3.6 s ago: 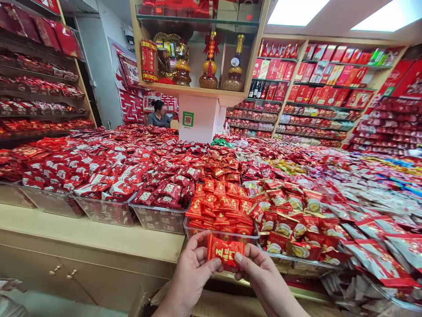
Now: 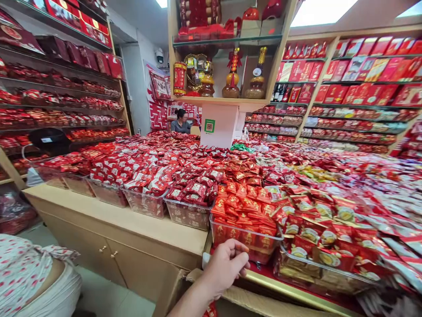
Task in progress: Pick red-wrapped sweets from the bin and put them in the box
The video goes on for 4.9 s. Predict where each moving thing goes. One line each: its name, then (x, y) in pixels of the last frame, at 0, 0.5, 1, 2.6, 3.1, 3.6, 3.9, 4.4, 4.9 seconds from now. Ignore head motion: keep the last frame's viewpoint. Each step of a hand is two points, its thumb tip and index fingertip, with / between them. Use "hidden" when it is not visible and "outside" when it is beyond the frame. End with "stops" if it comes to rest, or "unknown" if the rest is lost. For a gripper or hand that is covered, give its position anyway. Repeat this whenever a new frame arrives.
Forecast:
bunch of red-wrapped sweets: hidden hidden (271, 272) (259, 261) (258, 257) (260, 258) (260, 263) (252, 253) (254, 257)
left hand: (249, 255)/(249, 253) (249, 252)/(249, 252) (250, 247)/(263, 232) (264, 262)/(256, 262) (261, 266)/(254, 261) (263, 268)/(257, 261) (265, 265)/(257, 261) (256, 255)/(250, 253) (262, 252)/(259, 253)

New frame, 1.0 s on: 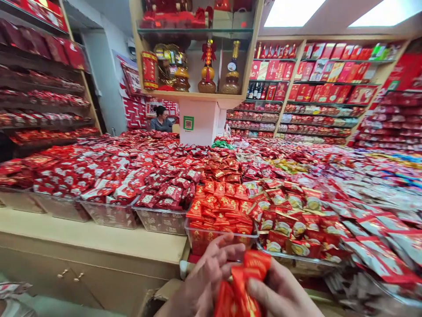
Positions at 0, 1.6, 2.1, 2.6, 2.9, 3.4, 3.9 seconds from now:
bunch of red-wrapped sweets: (242, 287) (234, 270) (234, 265) (235, 267) (234, 273) (227, 263) (227, 269)
left hand: (217, 264)/(235, 239) (238, 272)/(232, 271) (236, 277)/(231, 269) (237, 279)/(234, 269) (238, 276)/(233, 270) (229, 266)/(226, 262) (234, 263)/(233, 263)
right hand: (249, 275)/(235, 255) (255, 245)/(250, 236) (208, 208)/(210, 211) (212, 209)/(213, 216) (214, 213)/(215, 216) (229, 223)/(227, 216) (241, 243)/(242, 246)

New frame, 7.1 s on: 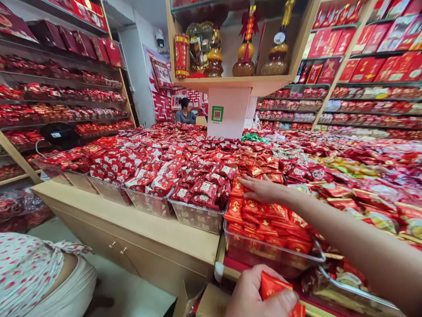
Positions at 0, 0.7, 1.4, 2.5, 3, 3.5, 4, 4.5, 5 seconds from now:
bunch of red-wrapped sweets: (280, 293) (265, 290) (276, 289) (270, 286) (278, 296) (261, 288) (285, 286) (291, 282) (287, 225)
red-wrapped sweet with gold lettering: hidden (289, 290) (317, 302) (243, 214) (238, 214) (240, 224) (240, 224) (240, 224) hidden
left hand: (290, 299)/(281, 288) (263, 253)/(269, 253) (307, 297)/(294, 282) (292, 289)/(279, 282) (295, 308)/(291, 295) (259, 263)/(267, 261) (295, 298)/(291, 270) (293, 293)/(280, 257) (243, 231)/(242, 210)
right hand: (244, 196)/(237, 180) (287, 273)/(291, 274) (313, 282)/(309, 277) (247, 213)/(245, 210) (244, 222)/(242, 221) (264, 233)/(263, 234) (298, 270)/(297, 283) (301, 277)/(295, 256) (300, 226)/(294, 216)

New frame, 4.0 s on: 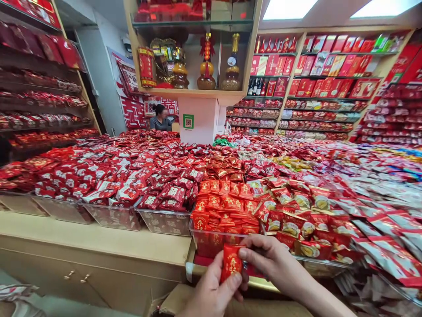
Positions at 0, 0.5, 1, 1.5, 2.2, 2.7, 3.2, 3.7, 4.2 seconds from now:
bunch of red-wrapped sweets: (231, 263) (237, 259) (235, 214) (215, 221) hidden hidden hidden hidden hidden
left hand: (238, 270)/(240, 250) (237, 267)/(232, 242) (202, 226)/(201, 207) (207, 217)/(211, 206) (211, 221)/(210, 209) (230, 249)/(239, 235) outside (265, 287)/(253, 249) (265, 286)/(248, 250)
right hand: (237, 247)/(239, 258) (242, 253)/(241, 238) (243, 213)/(240, 206) (221, 213)/(215, 212) unknown

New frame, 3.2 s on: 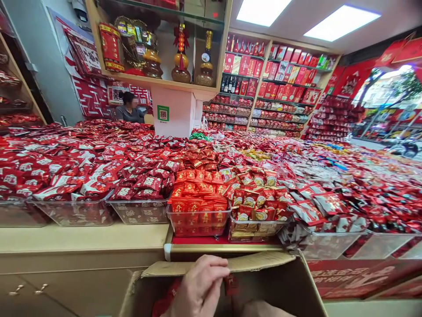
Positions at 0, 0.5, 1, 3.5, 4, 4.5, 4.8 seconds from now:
red-wrapped sweet with gold lettering: hidden hidden hidden hidden hidden (230, 251) (226, 230)
left hand: (220, 281)/(235, 274) (227, 246)/(221, 223) (228, 246)/(218, 225) unknown
right hand: (222, 288)/(229, 294) (231, 220)/(236, 228) (230, 234)/(231, 235) unknown

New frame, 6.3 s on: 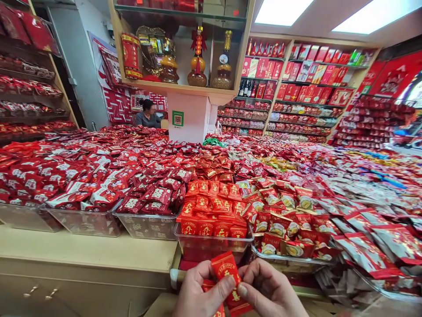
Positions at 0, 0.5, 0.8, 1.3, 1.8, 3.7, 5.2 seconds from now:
red-wrapped sweet with gold lettering: (231, 284) (212, 256) (177, 200) (188, 204) (190, 202) hidden hidden
red-wrapped sweet with gold lettering: (212, 297) (194, 313) (155, 222) (164, 219) (169, 216) (227, 288) (231, 298)
left hand: (235, 276)/(234, 273) (210, 259)/(194, 231) (183, 201)/(180, 189) (191, 204)/(188, 200) (189, 200)/(183, 205) (230, 294)/(219, 260) (232, 303)/(219, 293)
right hand: (240, 282)/(249, 288) (237, 266)/(238, 266) (213, 206)/(211, 205) (206, 213)/(205, 207) (208, 212)/(205, 212) (235, 259)/(242, 279) (234, 272)/(233, 276)

